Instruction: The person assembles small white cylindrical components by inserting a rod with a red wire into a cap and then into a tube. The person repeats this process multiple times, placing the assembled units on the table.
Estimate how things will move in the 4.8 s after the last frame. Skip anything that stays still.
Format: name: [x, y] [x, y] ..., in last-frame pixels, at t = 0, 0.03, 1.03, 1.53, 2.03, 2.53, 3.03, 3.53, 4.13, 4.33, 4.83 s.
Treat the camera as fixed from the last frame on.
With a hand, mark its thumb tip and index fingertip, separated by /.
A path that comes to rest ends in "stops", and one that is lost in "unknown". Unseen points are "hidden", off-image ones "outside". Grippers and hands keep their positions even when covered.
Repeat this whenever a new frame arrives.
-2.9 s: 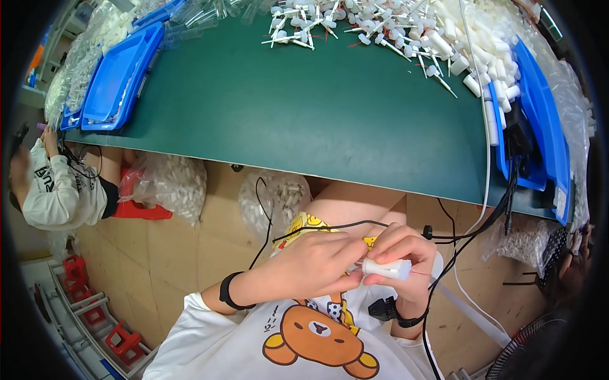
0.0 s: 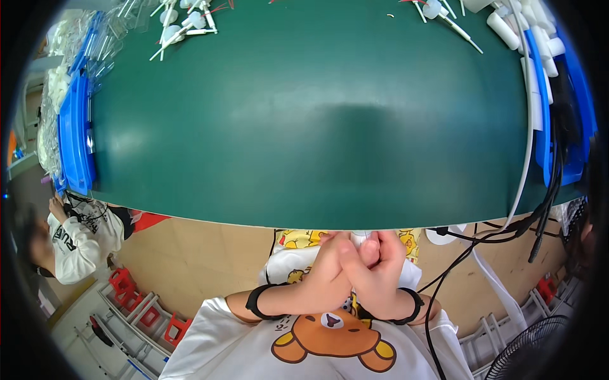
assembled white-capped tube with red wire: [360, 237] [360, 238] [360, 223] [358, 229] [335, 235] [336, 226] [335, 236] [329, 238] [329, 234] [329, 231] [322, 223]
left hand: [369, 247]/[370, 243] [369, 248]/[369, 245] [376, 229]/[373, 220] [366, 241]/[366, 225] [341, 245]/[348, 230] [343, 234]/[353, 224] [350, 240]/[356, 246] [342, 240]/[353, 246] [339, 244]/[344, 249] [341, 243]/[342, 247] [331, 234]/[343, 216]
right hand: [336, 246]/[347, 227] [336, 246]/[346, 228] [345, 229]/[343, 216] [333, 247]/[339, 207] [337, 258]/[329, 223] [325, 245]/[319, 216] [326, 248]/[327, 229] [325, 251]/[323, 237] [319, 245]/[319, 234] [315, 242]/[315, 234] [304, 240]/[309, 220]

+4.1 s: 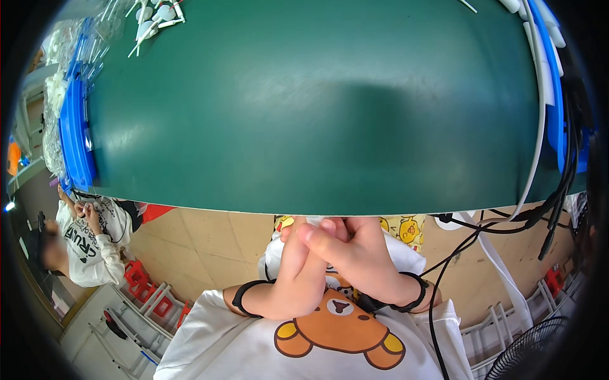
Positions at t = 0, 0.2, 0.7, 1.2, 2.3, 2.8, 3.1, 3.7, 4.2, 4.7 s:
assembled white-capped tube with red wire: [315, 220] [316, 217] [311, 209] hidden hidden hidden hidden hidden hidden hidden
white rod with translucent head and red wire: [465, 3] [465, 3] [465, 3] [465, 3] [465, 3] outside [451, 13] hidden hidden hidden
left hand: [325, 231]/[331, 237] [328, 230]/[330, 235] [320, 221]/[334, 201] [282, 182]/[281, 179] [324, 162]/[335, 156] [317, 154]/[327, 153] [312, 151]/[329, 153] [308, 150]/[327, 152] [306, 139]/[328, 143] [307, 138]/[328, 143]
right hand: [303, 233]/[306, 221] [301, 229]/[302, 221] [292, 227]/[299, 206] [367, 202]/[374, 193] [316, 256]/[321, 236] [441, 7]/[457, 4] [479, 28]/[482, 22] outside unknown

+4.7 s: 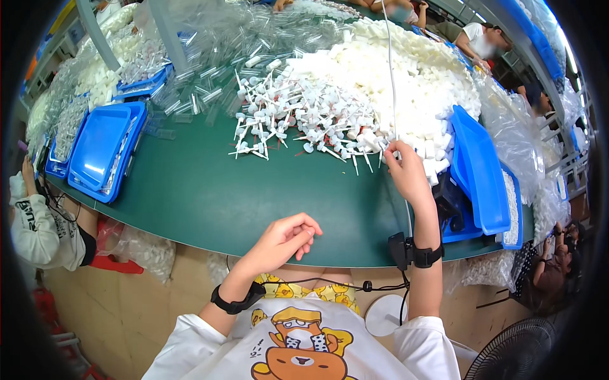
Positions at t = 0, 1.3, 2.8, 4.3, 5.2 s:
white rod with translucent head and red wire: hidden [352, 220] [337, 249] [333, 234] [338, 232]
white cylindrical cap: [395, 154] [315, 215] [318, 243] [331, 242] [333, 238]
left hand: [313, 231]/[318, 235] [316, 220]/[318, 203] [316, 244]/[322, 227] [331, 245]/[333, 219] [333, 243]/[332, 232]
right hand: [388, 152]/[391, 153] [345, 230]/[350, 205] [336, 253]/[337, 232] [335, 235]/[338, 225] [342, 236]/[341, 224]

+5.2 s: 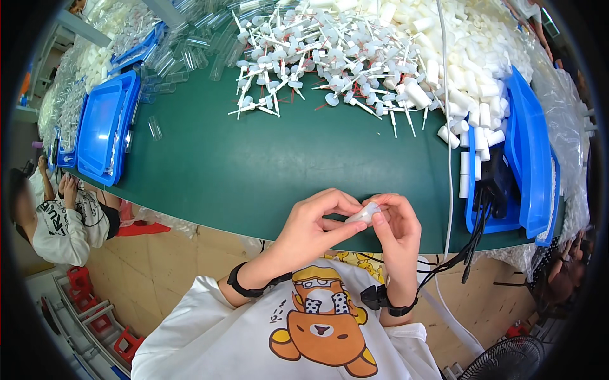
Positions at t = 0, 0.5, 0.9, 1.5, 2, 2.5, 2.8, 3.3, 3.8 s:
white rod with translucent head and red wire: [365, 213] [372, 217] [414, 215] [418, 234] [384, 260] [378, 260] [380, 264] [376, 260] [378, 256]
white cylindrical cap: [359, 218] [367, 218] [411, 217] [416, 233] [386, 260] [377, 260] [379, 264] [373, 260] [374, 256]
clear plastic tube: [155, 127] [155, 127] [155, 127] [150, 146] [332, 261] [350, 263] [350, 268] [347, 264] [355, 261]
left hand: [359, 225]/[359, 211] [356, 224]/[358, 216] [259, 185]/[258, 175] [161, 149]/[155, 150] [339, 272]/[341, 240] [348, 276]/[355, 246] [353, 280]/[360, 253] [355, 277]/[365, 250] [368, 272]/[376, 242]
right hand: [370, 216]/[371, 201] [361, 224]/[364, 206] [423, 209]/[417, 204] [411, 245]/[418, 222] [369, 273]/[382, 252] [361, 269]/[371, 251] [364, 275]/[373, 256] [371, 271]/[375, 254] [389, 262]/[380, 249]

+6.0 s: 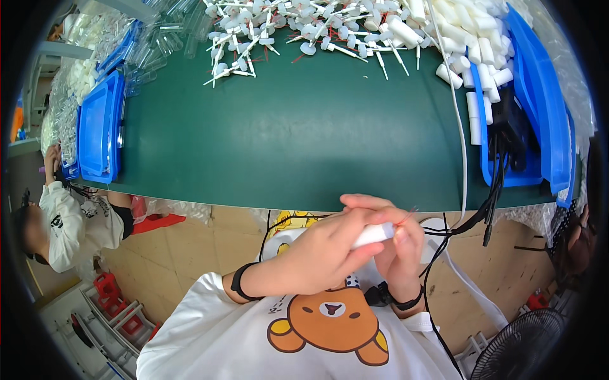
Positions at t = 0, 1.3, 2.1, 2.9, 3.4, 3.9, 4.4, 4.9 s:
white rod with translucent head and red wire: [378, 233] [337, 219] [338, 217] [333, 219] [342, 222] [344, 224] [337, 222] [335, 225]
white cylindrical cap: [371, 236] [336, 222] [338, 218] [333, 222] [342, 224] [343, 226] [337, 225] [337, 235]
left hand: [375, 250]/[373, 222] [348, 222]/[354, 230] [350, 220]/[354, 227] [345, 217]/[338, 234] [354, 217]/[353, 236] [357, 221]/[358, 229] [349, 227]/[346, 237] [332, 230]/[346, 236]
right hand: [397, 228]/[363, 219] [316, 228]/[324, 217] [321, 228]/[325, 213] [316, 239]/[324, 215] [331, 241]/[335, 219] [336, 244]/[333, 220] [325, 247]/[326, 217] [325, 255]/[329, 210]

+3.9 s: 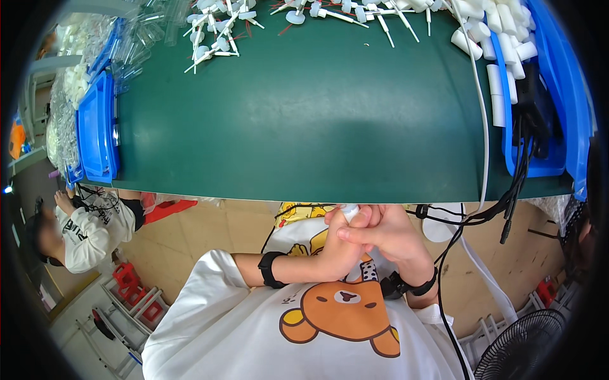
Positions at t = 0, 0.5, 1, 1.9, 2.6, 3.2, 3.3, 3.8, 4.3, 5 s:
white rod with translucent head and red wire: [350, 211] [342, 210] [339, 214] [334, 216] [337, 226] [329, 251] [333, 263] hidden hidden hidden
white cylindrical cap: [349, 214] [342, 212] [342, 225] [334, 221] [335, 235] [326, 258] [331, 267] hidden hidden hidden
left hand: [364, 208]/[366, 217] [355, 216]/[352, 226] [336, 222]/[352, 226] [341, 220]/[343, 233] [328, 206]/[331, 246] [319, 251]/[327, 271] [331, 272]/[336, 274] [294, 196]/[294, 188] [297, 181]/[294, 171] [278, 178]/[275, 168]
right hand: [341, 234]/[339, 207] [329, 238]/[331, 203] [329, 247]/[333, 196] [320, 243]/[319, 210] [347, 220]/[318, 212] [329, 252]/[300, 242] [330, 269]/[304, 251] [389, 209]/[383, 198] [384, 189]/[379, 186] [383, 188]/[379, 184]

